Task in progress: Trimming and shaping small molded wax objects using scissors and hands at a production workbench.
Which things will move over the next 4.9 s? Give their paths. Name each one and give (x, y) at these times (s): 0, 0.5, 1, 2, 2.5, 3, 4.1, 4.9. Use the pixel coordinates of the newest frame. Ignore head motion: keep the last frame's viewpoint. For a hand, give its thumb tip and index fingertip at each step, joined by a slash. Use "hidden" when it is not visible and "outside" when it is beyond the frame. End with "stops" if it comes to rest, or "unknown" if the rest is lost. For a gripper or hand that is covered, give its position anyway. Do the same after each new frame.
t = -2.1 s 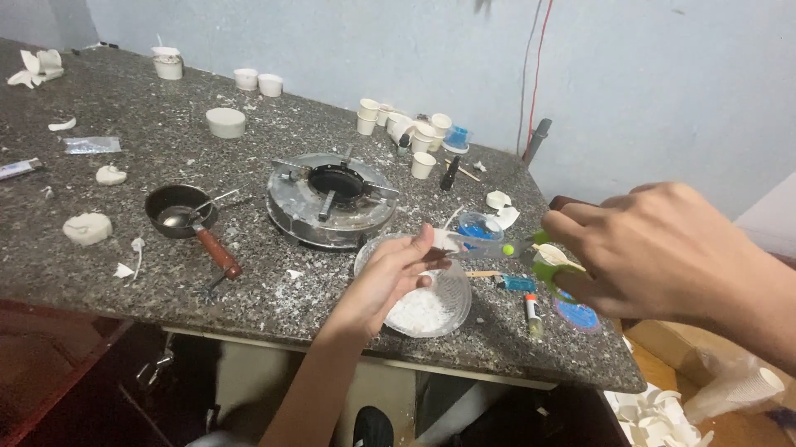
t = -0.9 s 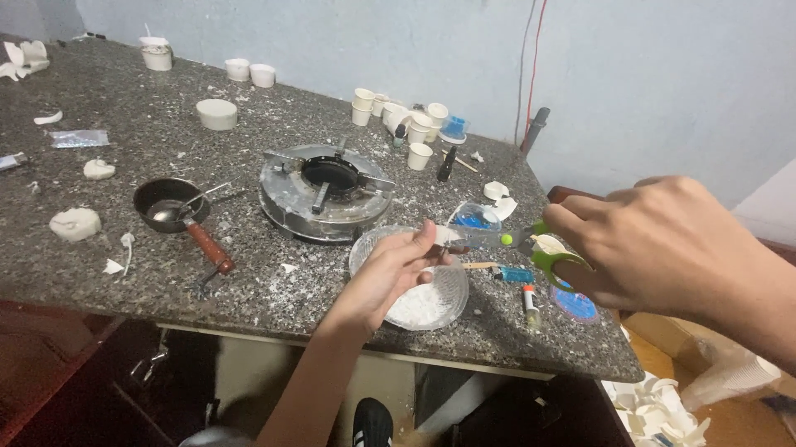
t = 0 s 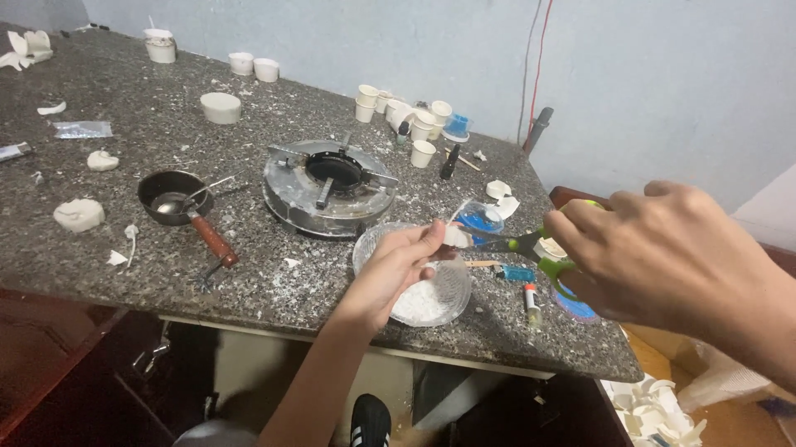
green-handled scissors: (516, 245) (518, 243) (517, 246) (508, 241) (510, 238) (507, 242) (493, 240) (497, 244)
small white wax candle with wick: (455, 236) (454, 236) (456, 236) (449, 229) (450, 236) (441, 227) stops
left hand: (445, 228)/(461, 242) (445, 228)/(465, 227) (446, 228)/(465, 228) (439, 224)/(456, 222) (442, 231)/(459, 233) (432, 221)/(449, 213) (431, 225)/(441, 211) (432, 223)/(448, 223)
right hand: (559, 247)/(591, 240) (563, 264)/(589, 233) (565, 258)/(601, 249) (542, 266)/(586, 243) (584, 231)/(601, 261) (549, 266)/(584, 245) (542, 249)/(568, 249) (555, 250)/(576, 254)

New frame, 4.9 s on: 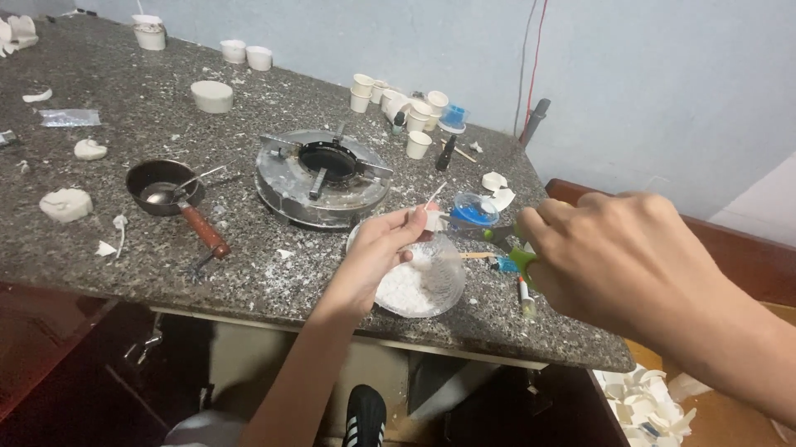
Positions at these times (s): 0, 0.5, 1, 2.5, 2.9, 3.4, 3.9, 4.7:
green-handled scissors: (491, 235) (491, 231) (493, 232) (501, 231) (495, 211) (485, 229) (471, 293) (488, 275)
small white wax candle with wick: (433, 220) (434, 222) (438, 221) (443, 228) (428, 214) (428, 218) (423, 206) (435, 208)
left hand: (426, 214)/(443, 214) (428, 217)/(441, 210) (429, 216)/(445, 210) (435, 221)/(452, 224) (412, 205)/(440, 208) (415, 207)/(443, 214) (399, 193)/(442, 206) (423, 207)/(451, 184)
right hand: (550, 241)/(571, 245) (551, 227)/(574, 247) (547, 240)/(573, 237) (580, 226)/(586, 251) (533, 241)/(578, 245) (511, 262)/(545, 259) (501, 332)/(539, 341) (487, 306)/(540, 336)

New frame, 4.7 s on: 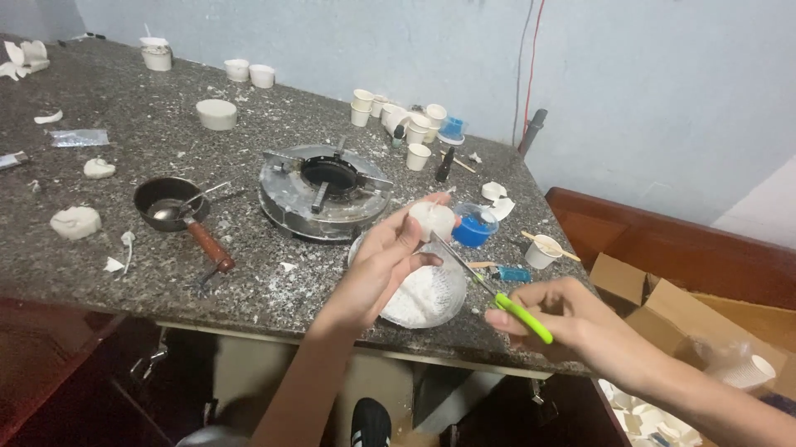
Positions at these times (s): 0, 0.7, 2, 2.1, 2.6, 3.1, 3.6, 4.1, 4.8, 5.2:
green-handled scissors: (485, 284) (487, 288) (481, 288) (482, 288) (475, 289) (475, 292) (473, 295) (485, 286) (466, 279) (465, 280)
left hand: (420, 219)/(447, 196) (429, 226)/(450, 200) (426, 221)/(450, 208) (425, 221)/(452, 210) (421, 223)/(447, 214) (418, 224)/(443, 220) (413, 219)/(439, 216) (413, 219)/(437, 214) (412, 219)/(430, 203) (413, 220)/(433, 207)
right hand: (485, 315)/(538, 345) (489, 316)/(528, 346) (491, 310)/(525, 359) (489, 310)/(525, 358) (486, 314)/(506, 360) (488, 320)/(504, 366) (485, 329)/(506, 371) (489, 313)/(523, 359) (470, 300)/(506, 347) (472, 307)/(506, 347)

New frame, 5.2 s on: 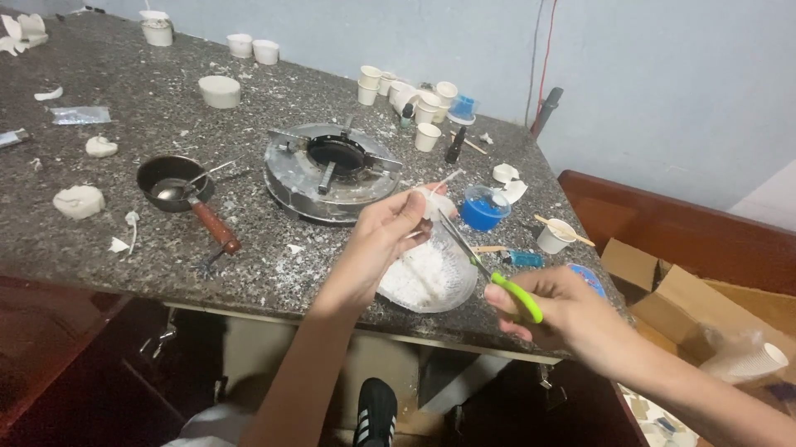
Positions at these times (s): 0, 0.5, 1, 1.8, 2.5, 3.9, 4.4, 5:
left hand: (425, 201)/(446, 188) (417, 191)/(430, 191) (418, 190)/(432, 187) (422, 193)/(437, 192) (422, 189)/(440, 180) (420, 182)/(443, 201) (422, 189)/(437, 192) (415, 185)/(436, 198)
right hand: (486, 292)/(520, 334) (486, 299)/(504, 332) (484, 280)/(501, 329) (480, 290)/(499, 330) (484, 280)/(497, 328) (482, 276)/(502, 327) (484, 272)/(501, 322) (480, 286)/(499, 323)

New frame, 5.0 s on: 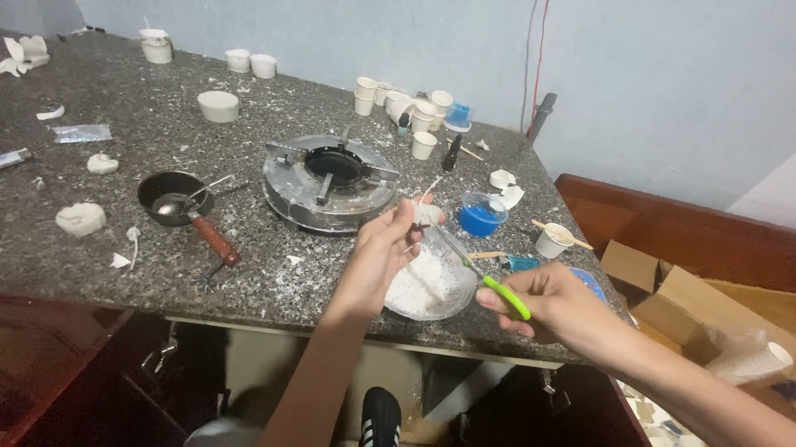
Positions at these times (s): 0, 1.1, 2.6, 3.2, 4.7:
right hand: (477, 294)/(498, 329) (481, 273)/(503, 326) (484, 255)/(504, 322) (482, 267)/(504, 328) (472, 253)/(491, 320)

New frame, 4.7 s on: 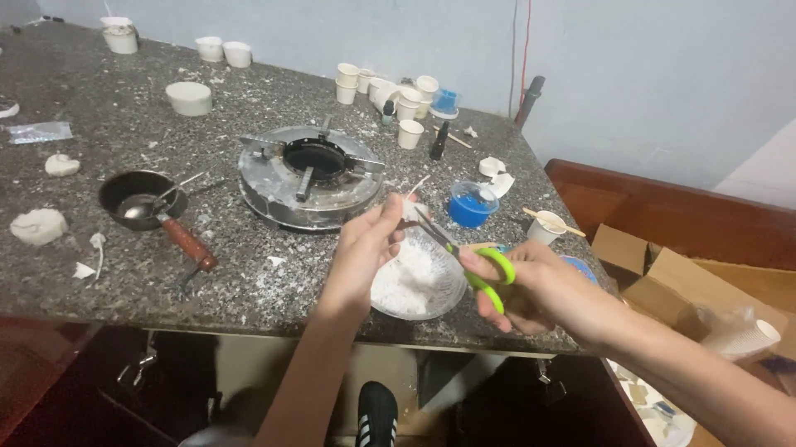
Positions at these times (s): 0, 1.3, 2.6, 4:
green-handled scissors: (454, 251) (431, 257) (426, 253) (424, 251)
small white wax candle with wick: (409, 210) (390, 194) (393, 200) (387, 202)
left hand: (395, 191)/(412, 210) (378, 197)/(393, 175) (370, 195)/(390, 184) (362, 192)/(399, 193)
right hand: (461, 250)/(483, 320) (440, 270)/(460, 331) (426, 257)/(440, 321) (428, 256)/(435, 316)

